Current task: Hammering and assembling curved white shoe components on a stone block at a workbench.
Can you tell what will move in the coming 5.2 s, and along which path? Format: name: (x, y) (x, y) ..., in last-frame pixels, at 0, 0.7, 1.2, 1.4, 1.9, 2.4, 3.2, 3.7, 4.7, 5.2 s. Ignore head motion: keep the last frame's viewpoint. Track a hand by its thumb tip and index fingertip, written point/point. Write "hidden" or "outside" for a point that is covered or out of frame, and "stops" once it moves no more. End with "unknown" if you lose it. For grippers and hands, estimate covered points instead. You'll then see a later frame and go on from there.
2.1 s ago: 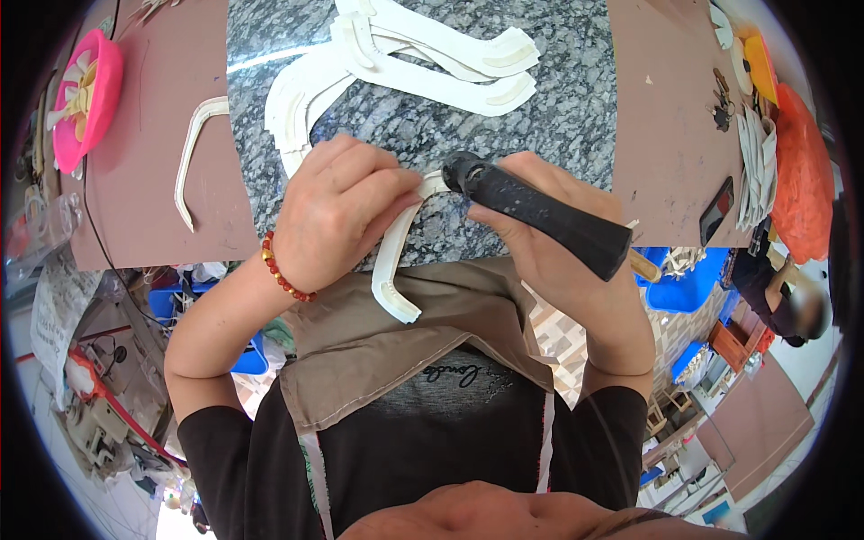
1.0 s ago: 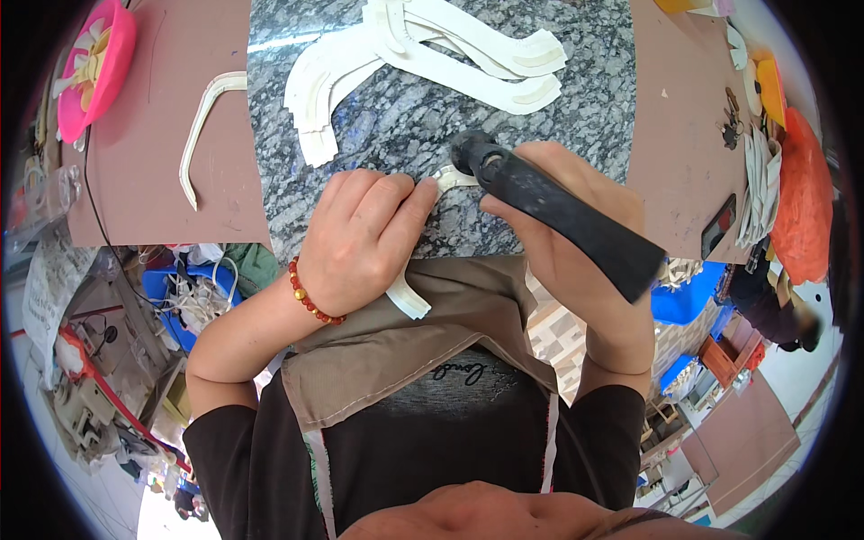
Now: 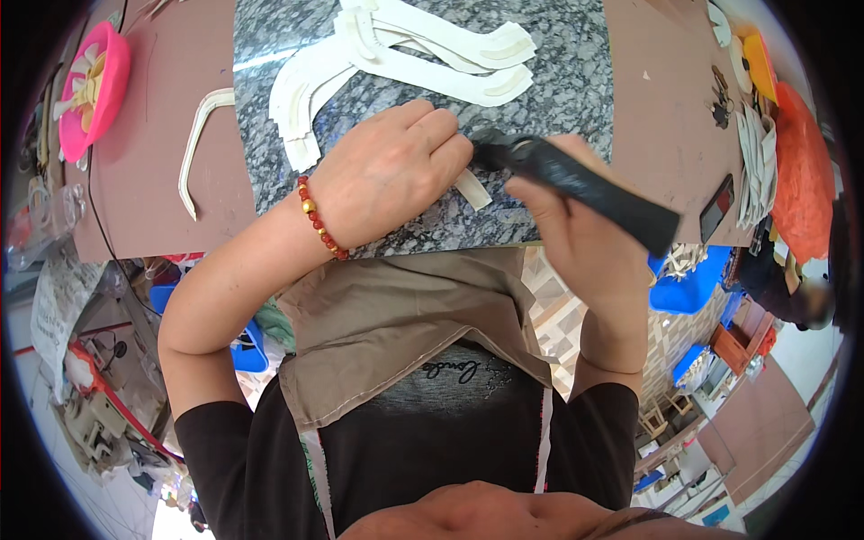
black-headed hammer with wooden handle: (581, 186) (543, 201) (529, 209) (521, 199) (521, 207) (534, 198) (437, 224) (523, 178) (490, 205) (497, 198)
curved white shoe strip: (412, 169) (393, 179) (399, 180) (395, 181) (395, 174) (394, 175) (381, 176) (401, 197) (438, 192) (429, 197)
left hand: (432, 172)/(445, 158) (389, 192)/(412, 172) (368, 212)/(397, 181) (353, 212)/(380, 183) (400, 175)/(409, 154) (356, 208)/(384, 172) (327, 238)/(339, 197) (361, 186)/(363, 172) (363, 212)/(386, 177) (356, 216)/(372, 185)
right hand: (511, 176)/(530, 166) (491, 201)/(504, 178) (456, 199)/(476, 171) (454, 202)/(466, 177) (459, 211)/(483, 189) (461, 206)/(474, 184) (391, 221)/(391, 184) (435, 207)/(449, 177) (431, 209)/(446, 181) (420, 205)/(441, 177)

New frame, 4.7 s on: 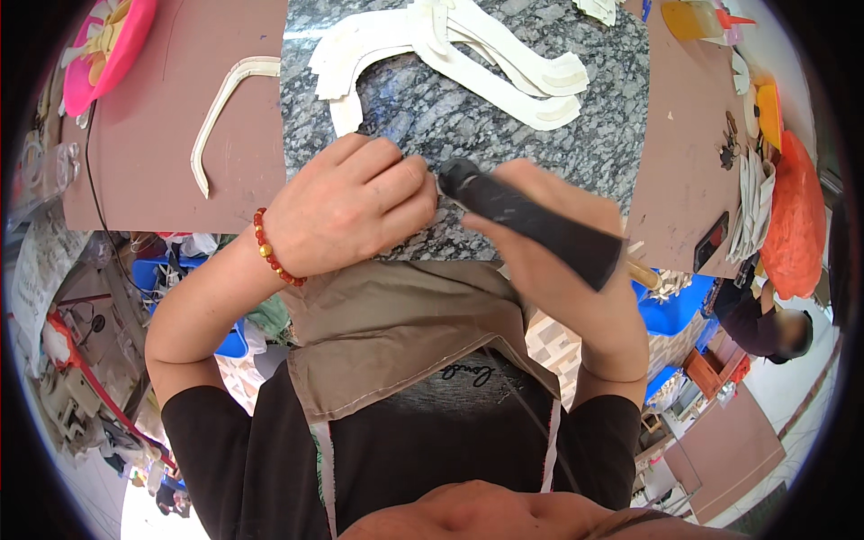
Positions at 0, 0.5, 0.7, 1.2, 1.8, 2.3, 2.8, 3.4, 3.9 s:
black-headed hammer with wooden handle: (537, 224) (549, 220) (525, 219) (522, 215) (517, 180) (616, 180) (600, 198) (634, 244) (610, 198)
curved white shoe strip: (479, 202) (472, 206) (474, 205) (468, 206) (448, 219) (422, 182) (205, 87) stops
curved white shoe strip: hidden hidden hidden hidden hidden hidden (472, 43) (434, 209) (444, 215)
left hand: (397, 211)/(430, 180) (391, 214)/(415, 186) (389, 213)/(415, 190) (380, 219)/(387, 199) (441, 271)/(449, 257) (350, 198)/(352, 177) (493, 103)/(502, 97) (475, 215)/(494, 189) (467, 216)/(511, 184)
right hand: (479, 220)/(498, 195) (472, 215)/(497, 191) (460, 219)/(477, 192) (455, 222)/(474, 196) (449, 203)/(460, 183) (573, 181)/(578, 175) (551, 191)/(563, 178) (585, 240)/(604, 215) (557, 190)/(575, 176)

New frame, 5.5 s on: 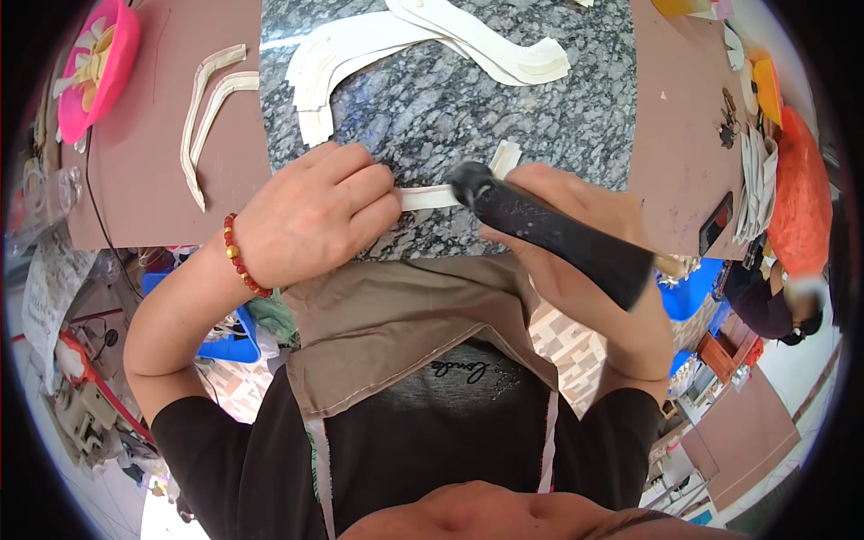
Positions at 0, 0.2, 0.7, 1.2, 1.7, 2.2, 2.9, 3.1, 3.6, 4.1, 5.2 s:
black-headed hammer with wooden handle: (560, 234) (554, 217) (589, 213) (573, 216) (531, 258) (566, 227) (602, 184) (603, 192) (627, 253) (590, 225) (570, 212)
curved white shoe strip: (423, 197) (425, 194) (515, 151) (515, 153) (517, 161) (524, 151) (506, 168) (516, 163) (385, 223) (413, 210) (414, 216)
left hand: (361, 222)/(389, 195) (358, 219)/(390, 197) (434, 196)/(456, 175) (428, 215)/(460, 191) (403, 224)/(432, 203) (409, 213)/(403, 190) (421, 206)/(440, 173) (420, 202)/(424, 190) (442, 184)/(472, 166) (458, 178)/(485, 171) (430, 185)/(449, 167)
right hand: (494, 230)/(484, 193) (489, 236)/(494, 209) (532, 209)/(551, 192) (518, 208)/(537, 187) (501, 239)/(515, 222) (485, 227)/(501, 200) (539, 190)/(558, 170) (545, 201)/(562, 184) (561, 276)/(574, 243) (538, 228)/(554, 208) (509, 207)/(531, 190)

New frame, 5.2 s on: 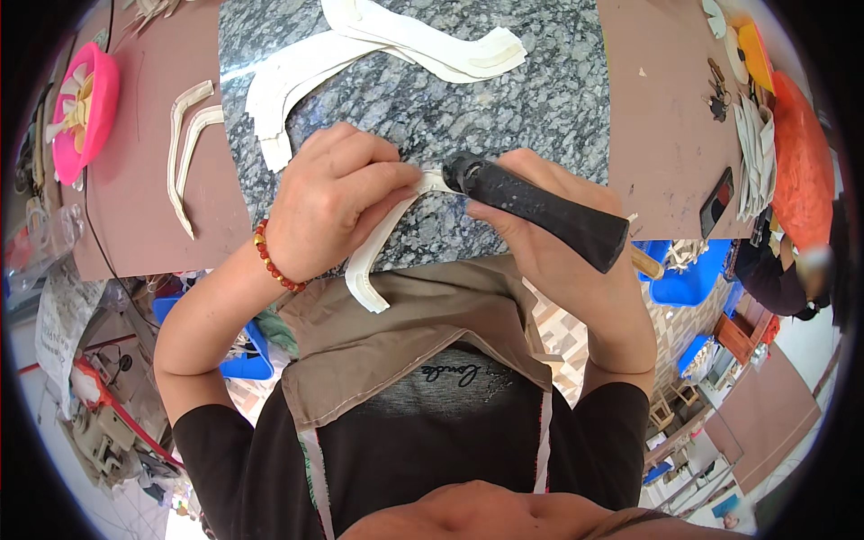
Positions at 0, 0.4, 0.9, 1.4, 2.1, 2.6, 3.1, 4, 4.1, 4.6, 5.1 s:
black-headed hammer with wooden handle: (540, 208) (528, 209) (525, 205) (509, 214) (506, 213) (471, 262) (578, 187) (521, 226) (515, 220) (507, 210) (512, 203)
curved white shoe strip: (383, 228) (379, 231) (380, 230) (382, 236) (387, 230) (386, 235) (390, 222) (421, 185) (413, 186) (452, 194) (456, 199)
left hand: (398, 195)/(413, 175) (394, 207)/(416, 179) (396, 212)/(403, 187) (396, 221)/(407, 189) (386, 242)/(396, 199) (372, 269)/(378, 236) (377, 221)/(389, 212) (371, 217)/(404, 183) (370, 219)/(401, 183) (370, 208)/(382, 181) (367, 228)/(387, 195)
right hand: (475, 209)/(496, 189) (467, 211)/(485, 189) (461, 207)/(479, 184) (455, 213)/(467, 189) (442, 224)/(452, 191) (424, 258)/(430, 232) (497, 214)/(508, 188) (464, 220)/(481, 194) (453, 224)/(465, 199) (445, 219)/(460, 198) (438, 214)/(452, 189)

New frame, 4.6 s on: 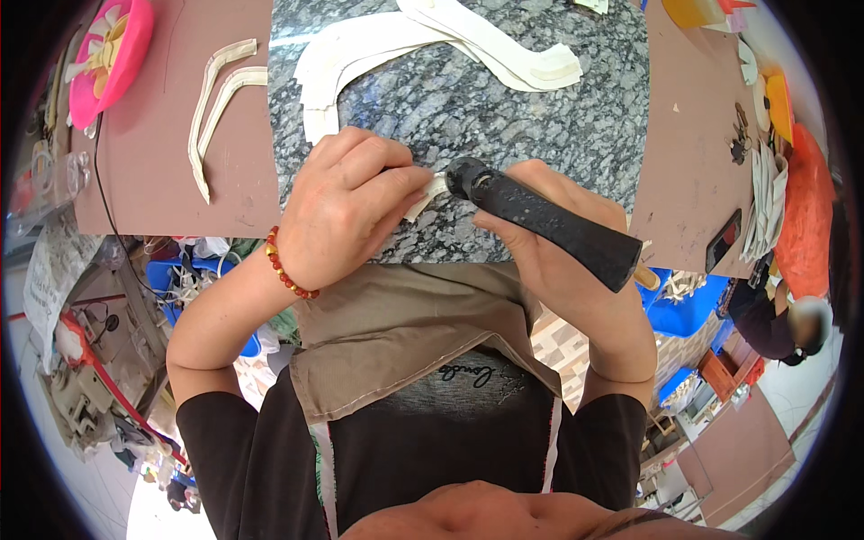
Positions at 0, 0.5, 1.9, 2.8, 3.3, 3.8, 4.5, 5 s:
black-headed hammer with wooden handle: (547, 220) (553, 214) (533, 235) (636, 180) (624, 189) (629, 188) (640, 162) (490, 36)
curved white shoe strip: (493, 196) (494, 201) (481, 199) (198, 166) (193, 102) stops
curved white shoe strip: hidden hidden hidden (484, 45) (470, 46) (478, 54) (395, 12) (144, 86)
stack of curved white shoe strips: (378, 35) (378, 35) (378, 35) (378, 35) (378, 35) (378, 35) (373, 52) (371, 43)
left hand: (405, 197)/(425, 172) (398, 217)/(425, 187) (385, 243)/(401, 218) (240, 156)/(233, 116) (526, 73)/(546, 58) (529, 70)/(537, 57) outside unknown
right hand: (485, 220)/(503, 202) (479, 213)/(498, 192) (451, 228)/(467, 203) (600, 178)/(608, 169) (580, 179)/(591, 168) (585, 176)/(595, 164) (573, 151)/(591, 142) (418, 33)/(442, 19)

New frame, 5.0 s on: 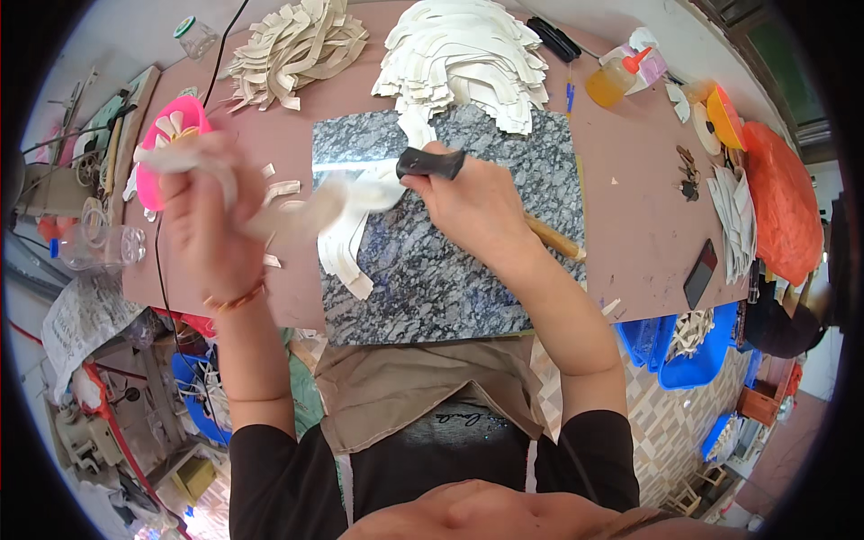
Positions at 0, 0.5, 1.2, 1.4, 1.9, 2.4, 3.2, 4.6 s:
black-headed hammer with wooden handle: (452, 175) (560, 193) (557, 268) (547, 261) (557, 251) (530, 287) (448, 318) (486, 325)
curved white shoe strip: (243, 202) (351, 221) (428, 283) (427, 287) (427, 281) (429, 285) (419, 283) (486, 265)
stack of curved white shoe strips: (378, 189) (392, 172) stops
left hand: (231, 175)/(227, 141) (379, 221)/(384, 211) (469, 273)/(474, 258) (462, 281)/(472, 263) (457, 289)/(471, 268) (425, 298)/(442, 279) (373, 306)/(383, 291) (398, 312)/(413, 295)
right hand: (406, 181)/(421, 167) (514, 203)/(523, 190) (520, 275)/(528, 259) (507, 270)/(517, 254) (513, 259)/(527, 243) (494, 295)/(500, 271) (443, 306)/(448, 285) (471, 318)/(466, 298)

